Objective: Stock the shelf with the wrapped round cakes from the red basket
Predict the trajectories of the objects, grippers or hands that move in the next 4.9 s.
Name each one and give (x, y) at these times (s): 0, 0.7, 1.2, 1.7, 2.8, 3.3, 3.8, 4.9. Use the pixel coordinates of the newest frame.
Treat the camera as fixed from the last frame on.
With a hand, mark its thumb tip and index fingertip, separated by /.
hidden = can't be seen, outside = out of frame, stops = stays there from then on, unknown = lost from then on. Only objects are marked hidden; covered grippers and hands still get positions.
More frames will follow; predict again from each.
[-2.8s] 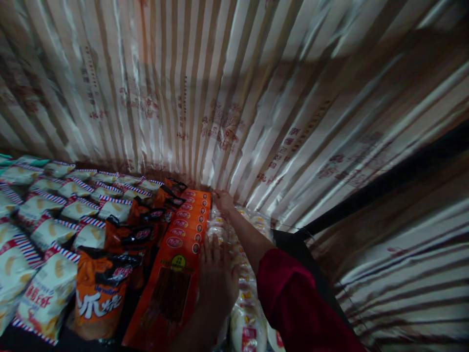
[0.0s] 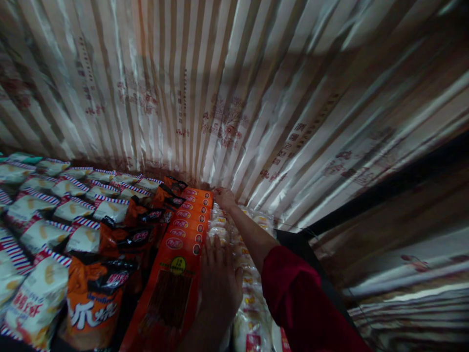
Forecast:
left hand: (238, 266)/(228, 243) (239, 269)/(229, 246) (239, 274)/(231, 248) (240, 277)/(232, 249) (245, 281)/(238, 253) (244, 281)/(238, 253) (244, 279)/(238, 252) outside/(262, 336)
right hand: (217, 192)/(215, 193) (245, 212)/(239, 208) (279, 303)/(278, 274) (271, 301)/(269, 275) (252, 242)/(252, 224) unknown

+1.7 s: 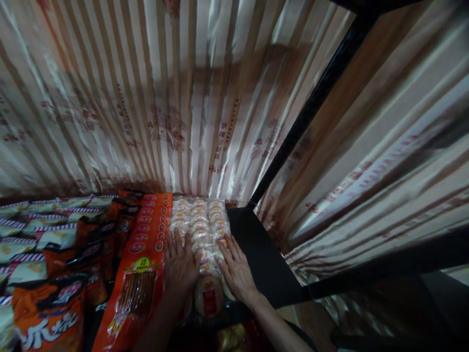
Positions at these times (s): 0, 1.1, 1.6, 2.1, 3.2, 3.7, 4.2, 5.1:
left hand: (196, 252)/(188, 233) (200, 254)/(192, 235) (200, 254)/(193, 235) (199, 253)/(192, 234) (207, 311)/(211, 285) (211, 337)/(217, 307) (212, 351)/(220, 313) (217, 350)/(218, 309)
right hand: (220, 261)/(218, 243) (203, 222)/(204, 209) unknown

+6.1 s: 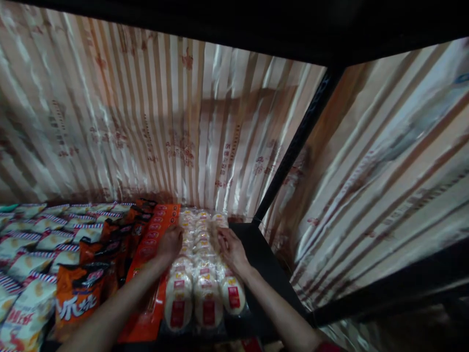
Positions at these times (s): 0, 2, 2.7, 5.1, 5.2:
left hand: (179, 234)/(183, 234) (180, 208)/(181, 210) unknown
right hand: (220, 236)/(215, 229) (197, 206)/(195, 208) (196, 209)/(195, 207) (196, 211)/(194, 211) (194, 213)/(192, 213)

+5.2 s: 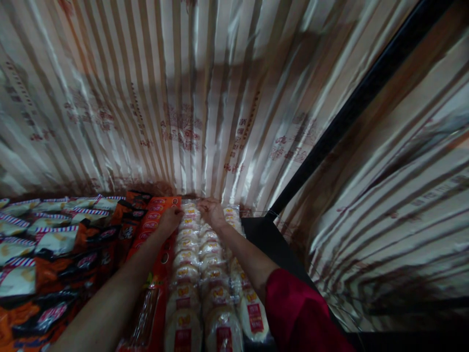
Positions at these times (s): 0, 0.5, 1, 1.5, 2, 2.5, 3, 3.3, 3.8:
left hand: (181, 214)/(183, 216) (183, 213)/(185, 213) (182, 214)/(183, 212) (180, 215)/(181, 213) (180, 218)/(179, 220) (181, 219)/(180, 226) (180, 223)/(182, 224) stops
right hand: (199, 207)/(197, 207) (197, 213)/(196, 214) (200, 212)/(196, 213) (200, 212)/(197, 212) (199, 212)/(197, 212) (199, 212)/(197, 212) (200, 212)/(197, 212) (202, 215)/(198, 214) (198, 221)/(196, 222)

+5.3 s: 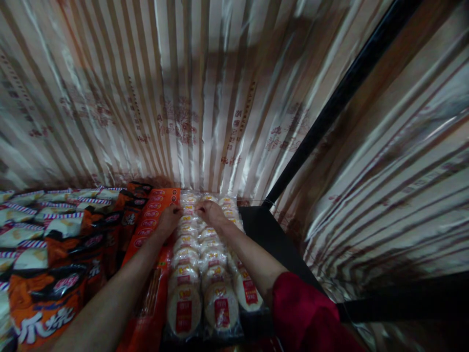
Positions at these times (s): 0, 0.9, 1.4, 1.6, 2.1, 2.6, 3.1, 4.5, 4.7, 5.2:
left hand: (180, 212)/(183, 212) (177, 213)/(180, 215) (177, 211)/(180, 212) (178, 210)/(180, 211) (178, 209)/(181, 209) (177, 210)/(180, 212) (175, 216)/(175, 220) (178, 222)/(181, 222) (179, 220)/(181, 222) (179, 218)/(181, 218)

